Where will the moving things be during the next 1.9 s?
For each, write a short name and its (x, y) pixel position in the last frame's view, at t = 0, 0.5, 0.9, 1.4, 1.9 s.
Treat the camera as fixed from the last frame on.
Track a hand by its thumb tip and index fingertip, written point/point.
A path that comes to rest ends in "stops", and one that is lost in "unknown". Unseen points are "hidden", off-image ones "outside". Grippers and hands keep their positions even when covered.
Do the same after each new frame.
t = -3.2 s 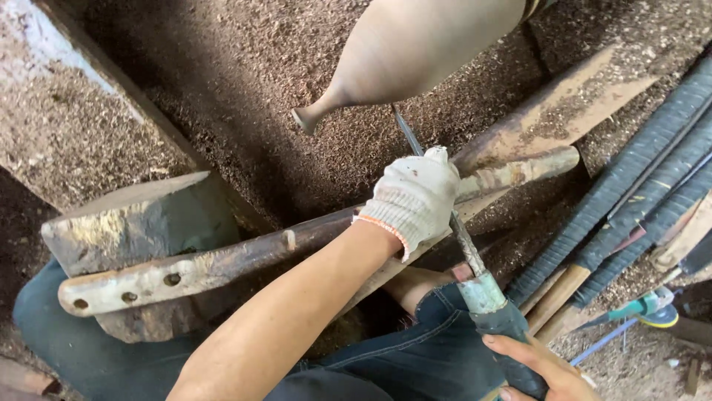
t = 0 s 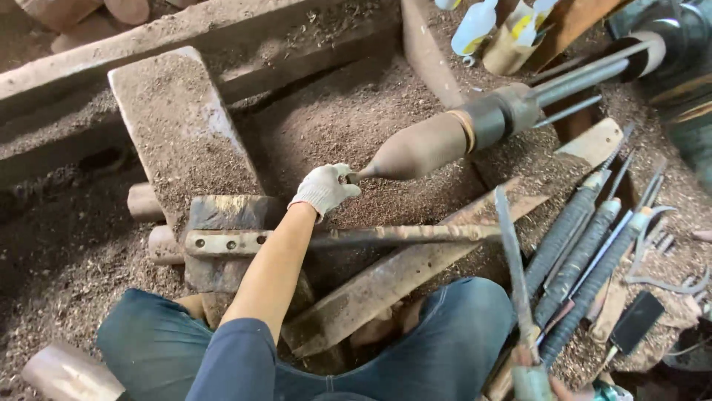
long turning chisel with black wrapped handle: hidden outside outside (410, 398) outside
wooden tool rest bar with three holes: (339, 237) (331, 234) (326, 220) (333, 228) (349, 239)
left hand: (357, 195)/(349, 175) (359, 258)/(349, 232) (330, 257)/(344, 215) (365, 245)/(385, 223) (375, 259)/(378, 245)

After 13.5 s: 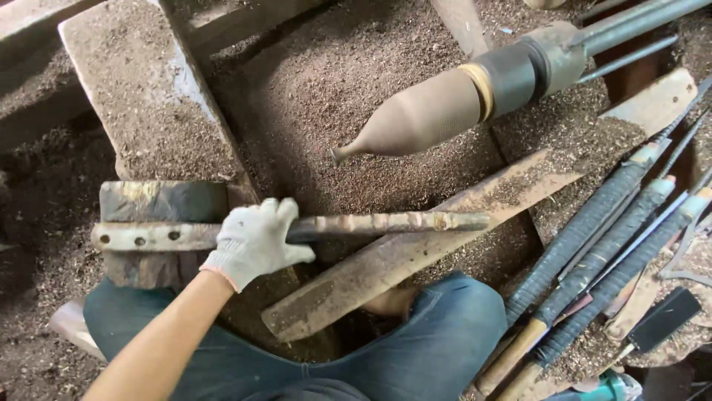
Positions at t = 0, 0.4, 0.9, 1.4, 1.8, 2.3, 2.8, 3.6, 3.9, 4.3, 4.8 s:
long turning chisel with black wrapped handle: hidden (460, 332) (463, 315) (449, 300) (450, 295) (446, 299) (440, 307) (432, 311) (430, 311) (424, 310) (418, 309)
left hand: (314, 246)/(287, 209) (323, 246)/(291, 216) (382, 215)/(391, 191) (385, 226)/(381, 212) (386, 226)/(380, 214) (387, 229)/(380, 210) (389, 228)/(382, 207) (389, 228)/(385, 205) (392, 229)/(385, 203) (389, 228)/(390, 212) (396, 223)/(400, 213)
right hand: (548, 374)/(532, 364) (476, 360)/(463, 304) (500, 365)/(483, 317) (481, 381)/(468, 302) (481, 367)/(467, 294) (474, 374)/(465, 301) (466, 385)/(456, 311) (450, 390)/(451, 314) (447, 387)/(447, 315) (438, 390)/(446, 316) (426, 393)/(441, 318)

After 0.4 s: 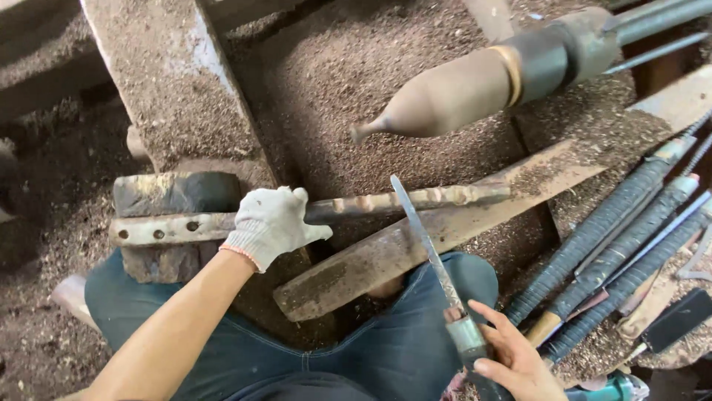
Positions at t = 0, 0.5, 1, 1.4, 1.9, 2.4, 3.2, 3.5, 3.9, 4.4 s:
long turning chisel with black wrapped handle: (465, 333) (470, 316) (457, 300) (457, 294) (453, 299) (446, 306) (439, 310) (436, 310) (430, 308) (424, 308)
wooden tool rest bar with three holes: (311, 212) (301, 231) stops
left hand: (330, 237)/(298, 204) (393, 209)/(403, 185) (395, 220)/(391, 205) (396, 220)/(390, 207) (397, 223)/(391, 203) (399, 222)/(393, 201) (398, 222)/(396, 199) (401, 223)/(396, 196) (398, 222)/(400, 205) (407, 218)/(411, 207)
right hand: (480, 362)/(470, 304) (503, 368)/(488, 319) (484, 383)/(474, 302) (484, 369)/(474, 294) (477, 376)/(471, 301) (467, 386)/(461, 310) (452, 391)/(456, 314) (449, 388)/(452, 314) (440, 390)/(451, 315) (428, 394)/(447, 318)

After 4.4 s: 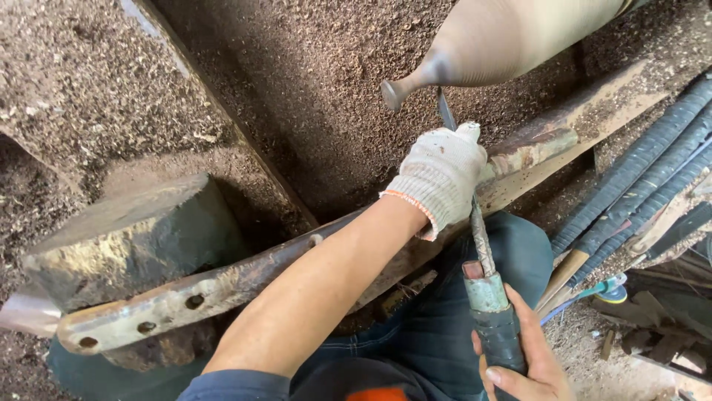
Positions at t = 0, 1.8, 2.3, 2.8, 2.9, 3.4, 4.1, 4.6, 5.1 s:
long turning chisel with black wrapped handle: (486, 293) hidden (519, 275) (535, 296) (542, 305) (537, 270) (530, 274) (523, 276) (528, 286)
wooden tool rest bar with three holes: (334, 234) (334, 234) (329, 241) (353, 233) (394, 235) stops
left hand: (463, 185)/(468, 170) (413, 127)/(398, 52) (375, 237)/(318, 208) (439, 203)/(459, 156) (483, 188)/(535, 156) (490, 182)/(489, 157) (502, 188)/(497, 162) (501, 186)/(505, 163) (502, 187)/(537, 134)

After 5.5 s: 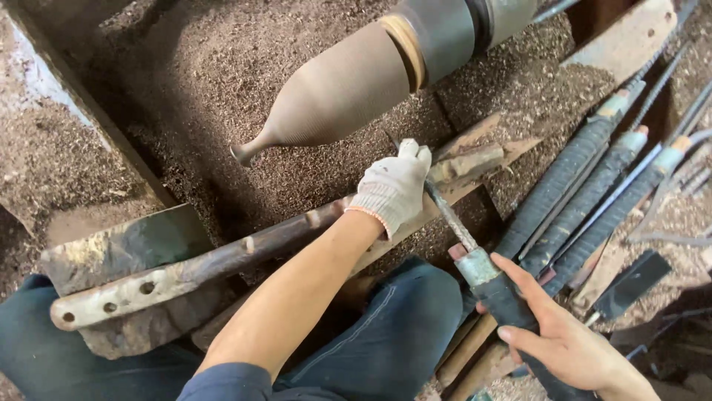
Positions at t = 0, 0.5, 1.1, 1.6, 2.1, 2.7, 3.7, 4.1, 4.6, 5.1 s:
long turning chisel with black wrapped handle: (476, 266) (481, 256) (455, 266) (450, 267) (474, 255) (452, 269) (471, 247) (473, 250) (463, 259) (450, 267)
left hand: (414, 182)/(425, 153) (416, 187)/(413, 166) (412, 182)/(417, 160) (408, 190)/(413, 162) (409, 189)/(402, 173) (410, 192)/(411, 166) (403, 198)/(393, 184) (409, 196)/(399, 184) (416, 197)/(410, 181) (410, 197)/(406, 175)
right hand: (506, 334)/(500, 266) (513, 335)/(492, 266) (470, 346)/(466, 275) (466, 342)/(466, 274) (510, 331)/(490, 264) (469, 347)/(462, 277) (516, 316)/(487, 253) (514, 320)/(488, 254) (492, 335)/(476, 266) (465, 339)/(460, 275)

